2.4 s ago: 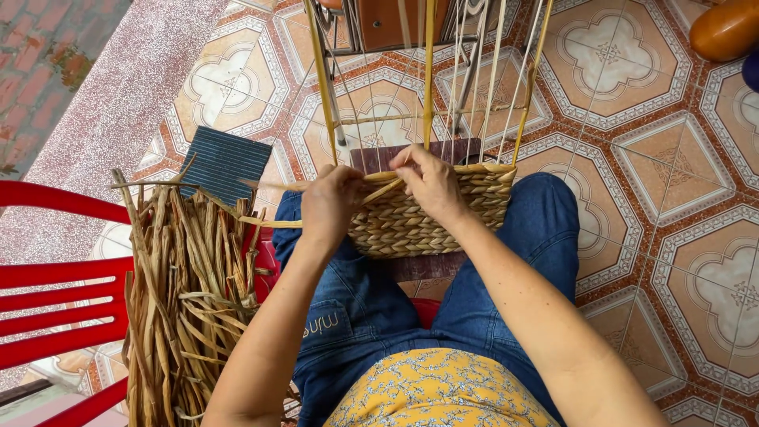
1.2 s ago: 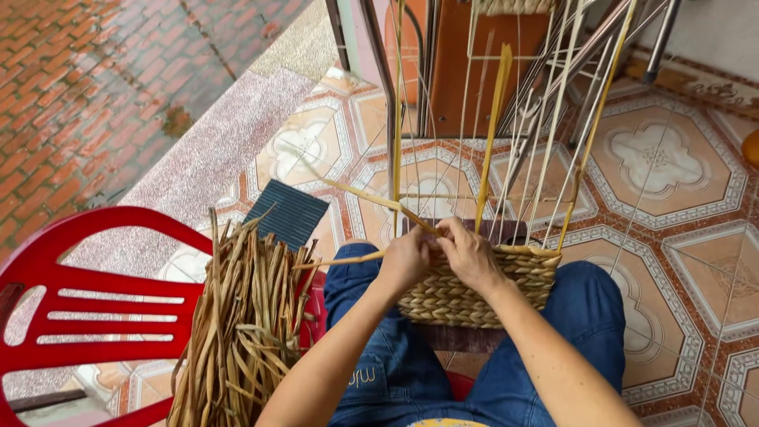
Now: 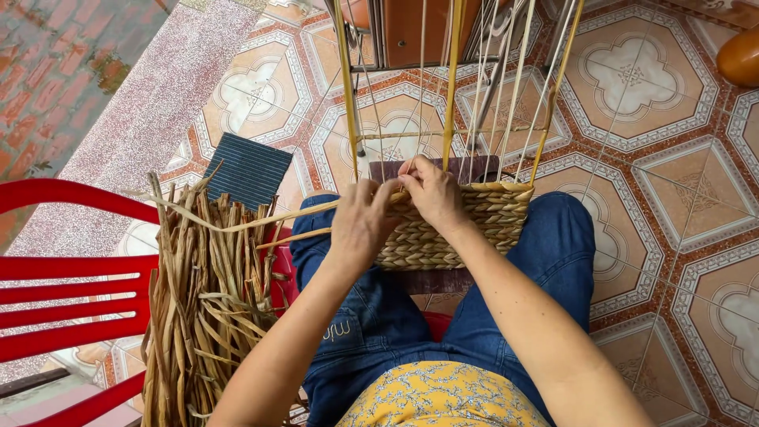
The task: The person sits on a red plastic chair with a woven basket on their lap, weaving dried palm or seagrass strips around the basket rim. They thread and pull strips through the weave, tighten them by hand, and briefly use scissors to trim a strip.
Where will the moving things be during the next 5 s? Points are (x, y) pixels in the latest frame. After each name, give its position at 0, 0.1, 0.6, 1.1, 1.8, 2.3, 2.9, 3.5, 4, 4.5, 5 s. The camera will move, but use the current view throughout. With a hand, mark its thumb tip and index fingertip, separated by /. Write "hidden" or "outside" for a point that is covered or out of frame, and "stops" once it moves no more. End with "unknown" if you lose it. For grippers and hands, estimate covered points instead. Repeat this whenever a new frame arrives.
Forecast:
long pale seagrass strip: (261, 221) (253, 214) (247, 233) (255, 261) (257, 257) (278, 163) (254, 199) (244, 239) (237, 222) (343, 232) (324, 266)
short tan seagrass strip: (299, 236) (297, 235) (279, 178) (354, 154) (301, 205) (280, 259) (279, 259) (271, 253) (338, 135) (369, 149) (292, 202)
left hand: (392, 208)/(387, 179) (379, 208)/(388, 184) (384, 185)/(365, 182) (387, 183)/(387, 188) (359, 207)/(369, 183) (376, 191)/(374, 175) (358, 174)/(339, 149) (353, 210)/(352, 192) (372, 194)/(361, 197) (353, 171)/(365, 181) (279, 213)/(272, 193)
right hand: (400, 171)/(405, 169) (403, 176)/(407, 172) (384, 185)/(383, 184) (390, 178)/(386, 180) (396, 171)/(395, 165) (383, 183)/(383, 174) (379, 183)/(369, 178) (376, 184)/(378, 177) (371, 175)/(373, 171) (366, 188)/(369, 195) (345, 171)/(331, 165)

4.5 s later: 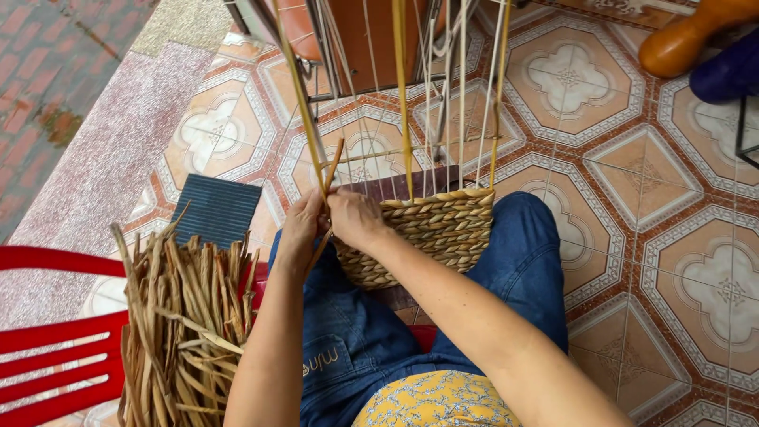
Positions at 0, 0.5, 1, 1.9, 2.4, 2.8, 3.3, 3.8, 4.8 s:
long pale seagrass strip: (318, 251) (299, 288) (284, 295) (317, 182) (349, 177) (398, 186) (420, 312) (407, 304) (399, 307)
short tan seagrass strip: (333, 166) (260, 228) (253, 215) (266, 202) (291, 191) (368, 222) (392, 209) (359, 194) (374, 203)
left hand: (320, 189)/(333, 198) (248, 241)/(239, 222) (337, 239)/(326, 230) (333, 200)/(340, 195) (333, 203)/(341, 195) (331, 212)/(322, 208) (338, 210)/(337, 200) (330, 206)/(329, 197) (346, 201)/(346, 194)
right hand: (335, 204)/(339, 211) (308, 191)/(293, 187) (312, 201)/(320, 204) (352, 191)/(349, 168) (353, 199)/(349, 180) (407, 242)/(398, 237) (409, 291)/(396, 294) (341, 201)/(335, 188) (382, 213)/(392, 199)

